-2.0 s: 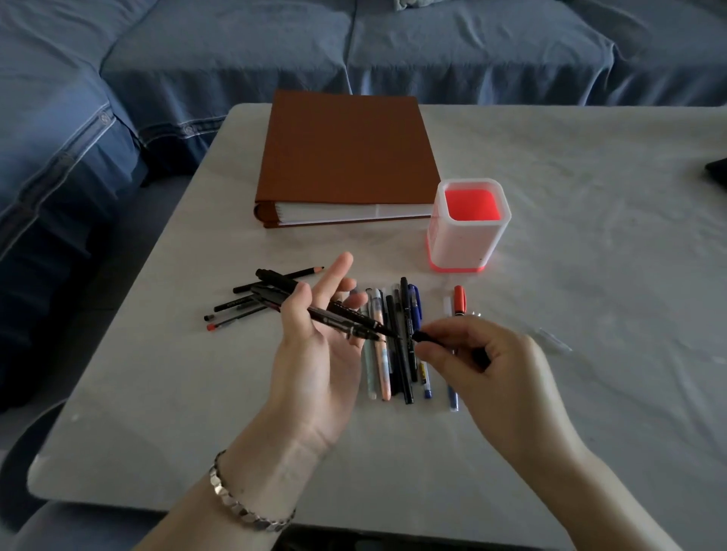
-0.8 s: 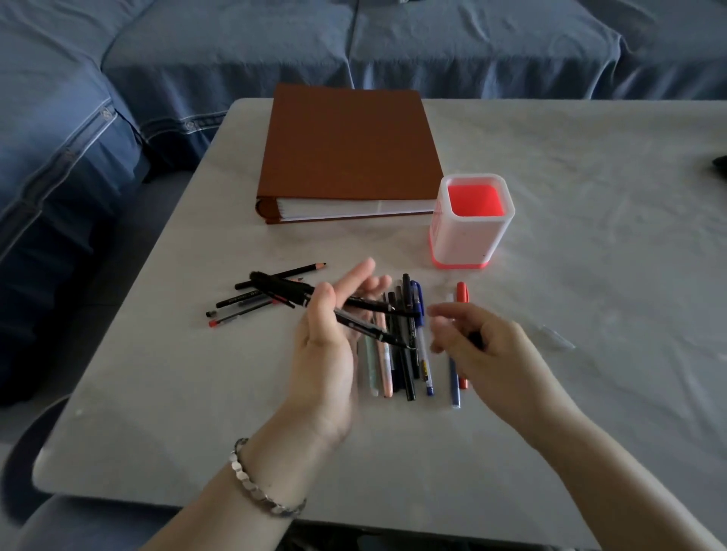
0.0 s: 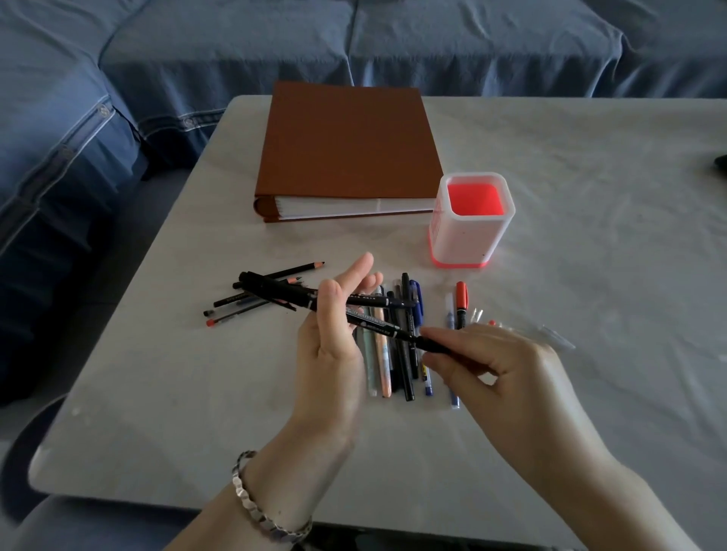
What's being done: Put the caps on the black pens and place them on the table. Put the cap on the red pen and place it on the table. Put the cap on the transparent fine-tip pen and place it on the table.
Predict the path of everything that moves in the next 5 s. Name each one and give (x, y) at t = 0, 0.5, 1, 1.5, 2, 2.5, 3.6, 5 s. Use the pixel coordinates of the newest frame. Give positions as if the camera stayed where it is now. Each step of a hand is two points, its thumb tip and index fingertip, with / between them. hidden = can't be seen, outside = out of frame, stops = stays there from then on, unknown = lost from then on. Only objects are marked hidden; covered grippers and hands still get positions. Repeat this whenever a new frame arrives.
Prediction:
pair of black marker pens: (327, 303) (341, 313) (379, 335) (444, 302) (434, 320) stops
black pen cap: (402, 304) (417, 327) hidden hidden hidden hidden hidden hidden
black pen cap: (429, 345) (417, 345) (428, 372) hidden hidden hidden hidden hidden
red gel pen: (252, 307) (252, 307) (252, 307) (252, 307) (264, 315) (348, 310) (402, 346) (419, 342)
clear cap with red clip: (496, 325) (496, 325) (496, 325) (496, 325) (496, 325) (481, 337) (450, 329) (414, 295)
transparent fine-tip pen: (240, 304) (240, 304) (240, 304) (240, 304) (240, 304) (240, 304) (240, 304) (299, 302)
left hand: (340, 278)/(382, 253) (366, 287)/(404, 272) (400, 305)/(424, 311) (308, 310)/(309, 287) (263, 324)/(261, 316) (350, 315)/(354, 325) (404, 356)/(413, 345) (303, 303)/(297, 305)
right hand: (422, 358)/(403, 329) (412, 348)/(404, 365) (405, 360)/(402, 343) (447, 335)/(441, 362) (457, 352)/(448, 363) (480, 348)/(471, 338) (460, 314)/(445, 319) (486, 335)/(476, 323)

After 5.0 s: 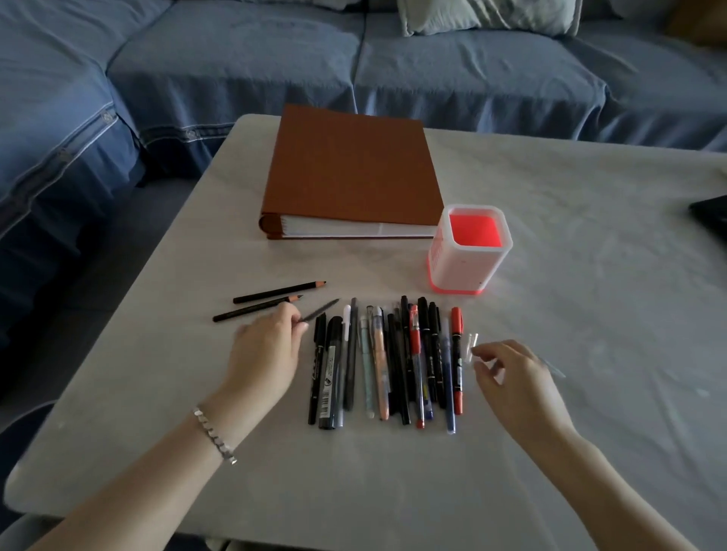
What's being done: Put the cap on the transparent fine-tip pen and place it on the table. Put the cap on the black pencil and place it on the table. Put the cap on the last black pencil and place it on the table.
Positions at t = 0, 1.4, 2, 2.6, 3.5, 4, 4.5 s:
transparent fine-tip pen: (302, 322) (432, 370) (425, 363) (437, 370) stops
clear plastic cap: hidden (484, 351) (469, 337) (440, 317) (424, 322) stops
black pencil: (257, 308) (257, 308) (257, 308) (260, 316) (408, 379) (421, 390) (446, 361)
clear plastic cap: (553, 368) (553, 368) (553, 368) (553, 368) (474, 353) (462, 379) (475, 330)
left hand: (305, 322)/(298, 324) (427, 379)/(430, 379) (414, 369)/(418, 377) (252, 325)/(249, 312) (402, 382)/(404, 388) (419, 395)/(418, 396) (322, 326)/(323, 310)
right hand: (481, 361)/(472, 349) (470, 348)/(476, 339) (438, 346)/(439, 322) (433, 337)/(432, 340) (471, 359)/(458, 354) (448, 367)/(438, 378) (451, 325)/(442, 339)

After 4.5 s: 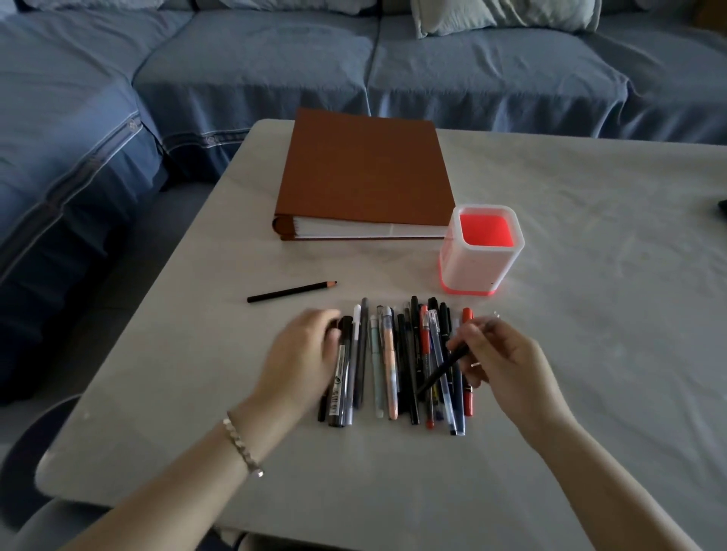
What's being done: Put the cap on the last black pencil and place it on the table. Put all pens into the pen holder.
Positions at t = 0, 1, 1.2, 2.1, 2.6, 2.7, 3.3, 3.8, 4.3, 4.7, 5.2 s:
white and pink pen holder: (479, 251) (479, 251) (479, 251) (479, 251) (479, 254) (480, 252) (420, 241) (366, 310) (409, 305) (358, 289) (351, 304)
pair of black marker pens: (443, 339) (443, 339) (443, 339) (443, 339) (443, 339) (443, 339) (443, 339) (443, 339) (443, 339) (446, 349) (464, 310)
transparent fine-tip pen: (443, 373) (443, 373) (443, 373) (443, 373) (443, 373) (443, 373) (443, 373) (443, 373) (443, 373) (443, 373) (465, 340)
black pencil: (292, 292) (378, 334) (397, 343) (435, 360) (505, 239) (506, 231) (428, 215) (339, 293) (400, 280) (358, 257) (353, 272)
clear plastic cap: (487, 343) (483, 347) (482, 344) (490, 340) (529, 220) (518, 210) (432, 168) (334, 251) (402, 231) (366, 221) (364, 238)
red marker and frosted blue pen: (463, 369) (463, 369) (463, 369) (463, 369) (463, 369) (463, 369) (466, 368) (494, 320) (449, 265) (364, 264) (347, 284)
left hand: (332, 324)/(334, 309) (370, 335)/(376, 333) (396, 348)/(400, 341) (441, 362)/(454, 353) (490, 267)/(451, 191) (495, 269)/(464, 193) (436, 267)/(393, 168) (398, 352)/(355, 254) (443, 340)/(409, 255) (377, 317)/(352, 254) (381, 332)/(336, 252)
right hand: (461, 325)/(451, 339) (478, 339)/(484, 328) (481, 346)/(478, 338) (459, 341)/(461, 344) (514, 213)/(513, 203) (517, 223)/(523, 202) (449, 339)/(464, 335) (481, 294)/(492, 300) (412, 257)/(440, 207) (430, 330)/(453, 325) (455, 299)/(466, 321)

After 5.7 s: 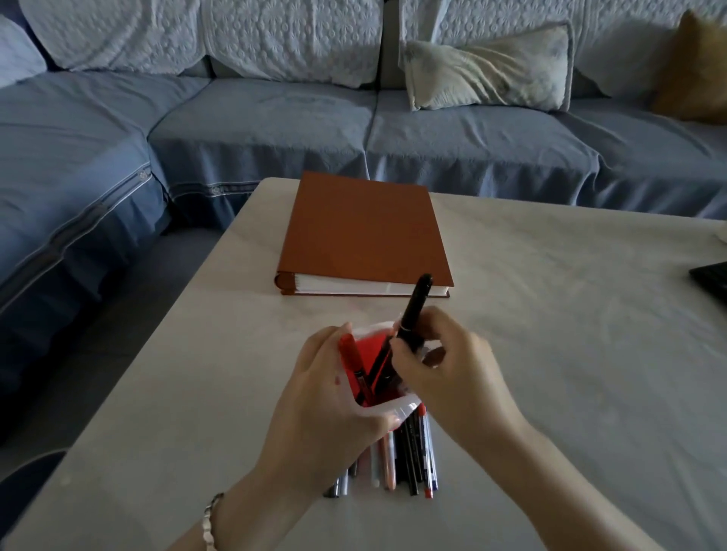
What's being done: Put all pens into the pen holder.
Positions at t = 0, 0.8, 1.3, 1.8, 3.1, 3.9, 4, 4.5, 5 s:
white and pink pen holder: (377, 384) (335, 401) (384, 408) (394, 423) (481, 426) (476, 413) (476, 412) (478, 415) (489, 420)
pair of black marker pens: (402, 336) (338, 352) (385, 358) (394, 360) (471, 376) (482, 366) (482, 366) (481, 367) hidden
red gel pen: (424, 443) (430, 428) (514, 347) (395, 402) hidden (491, 393) (490, 393) (490, 393) (498, 390)
clear cap with red clip: (420, 378) (420, 375) (541, 288) (388, 385) hidden (497, 381) (496, 380) (496, 380) hidden
transparent fine-tip pen: (428, 392) (356, 358) (400, 363) hidden hidden hidden hidden hidden hidden
red marker and frosted blue pen: (359, 369) (314, 380) (355, 379) (362, 389) hidden (462, 368) stops
blue-capped gel pen: (433, 429) (436, 423) (542, 327) (416, 356) hidden (518, 388) stops
thick and slim black markers: (343, 452) (343, 452) (343, 452) (343, 452) (343, 452) (334, 417) (331, 416) (330, 377) (465, 355)
left hand: (414, 413)/(386, 344) (357, 431)/(333, 367) (424, 438)/(396, 362) (432, 443)/(406, 377) (488, 448)/(473, 379) (351, 402)/(320, 367) (348, 410)/(327, 396) (344, 367)/(340, 371) (482, 354)/(493, 326)
right hand: (387, 338)/(385, 338) (407, 405)/(434, 414) (496, 320)/(502, 319) (459, 343)/(463, 329) (482, 347)/(489, 346) (465, 433)/(485, 370) stops

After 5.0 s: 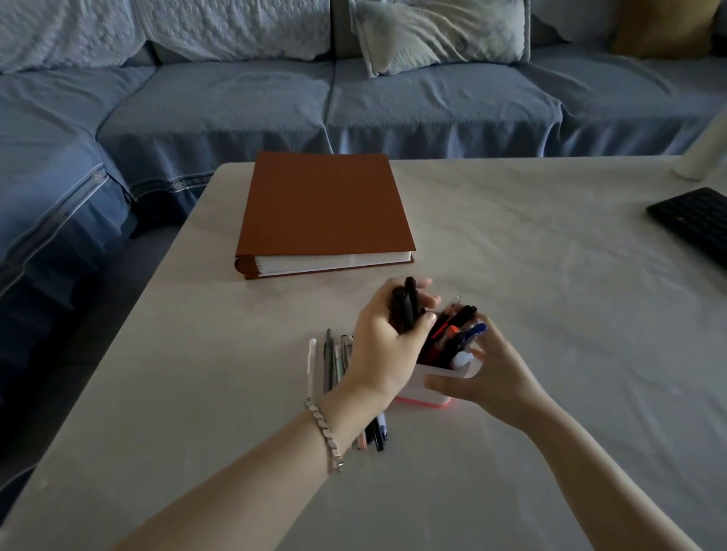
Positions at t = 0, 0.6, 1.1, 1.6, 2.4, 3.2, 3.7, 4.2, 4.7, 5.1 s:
red gel pen: (445, 340) (446, 353) (445, 353) (446, 352) (449, 346) (450, 345) (449, 345) (453, 350) stops
red marker and frosted blue pen: (411, 319) (411, 313) (410, 312) hidden hidden (407, 300) stops
thick and slim black markers: (406, 309) (414, 333) (411, 333) (411, 330) (412, 326) (408, 327) (410, 327) (413, 323) stops
white and gray pens: (320, 369) (312, 359) (307, 354) (364, 284) (427, 350) (425, 350) (428, 349) (435, 348) stops
pastel green and peach pens: (345, 359) (345, 359) (345, 359) hidden hidden (347, 396) (305, 293) (400, 304) (415, 345) (416, 344)
left hand: (429, 308)/(432, 277) (382, 325)/(373, 282) (311, 371)/(306, 366) (391, 280)/(387, 269) (404, 307)/(415, 276) (355, 371)/(331, 367) (335, 276)/(344, 278) (416, 294)/(411, 234) (383, 344)/(375, 294) (373, 379)/(348, 353)
right hand: (423, 386)/(438, 321) (422, 386)/(442, 311) (424, 385)/(443, 313) (424, 385)/(446, 310) (425, 385)/(444, 317) (425, 385)/(440, 315) (425, 386)/(444, 319) (424, 385)/(444, 313) (420, 388)/(445, 308) (421, 388)/(442, 307)

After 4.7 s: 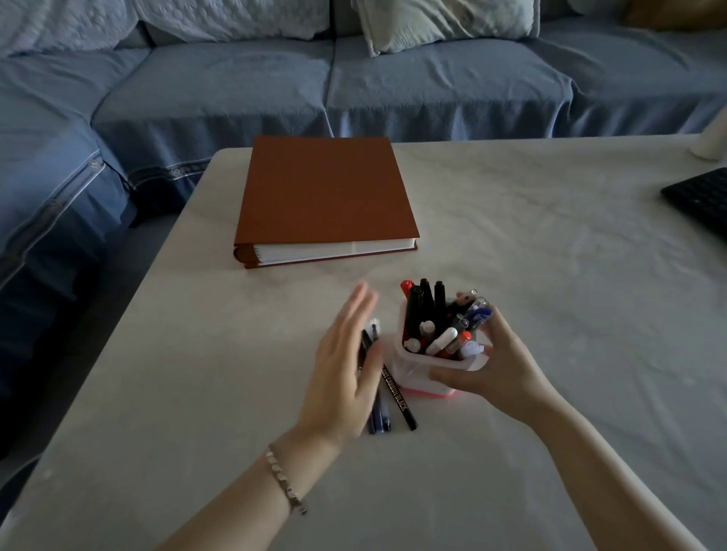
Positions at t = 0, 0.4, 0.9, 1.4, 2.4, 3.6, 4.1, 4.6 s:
pair of slim clear and black pens: (366, 384) (361, 380) (343, 329) (397, 278) (431, 318) (439, 312) stops
black lettered pen and two frosted pens: (386, 379) (386, 379) (386, 379) (386, 379) (381, 377) (385, 284) (393, 294) hidden
left hand: (386, 336)/(377, 284) (376, 370)/(351, 344) (344, 345)/(342, 346) (425, 292)/(426, 274) (382, 361)/(343, 326) (412, 281)/(417, 281) (393, 252)/(413, 210) (428, 263)/(438, 244)

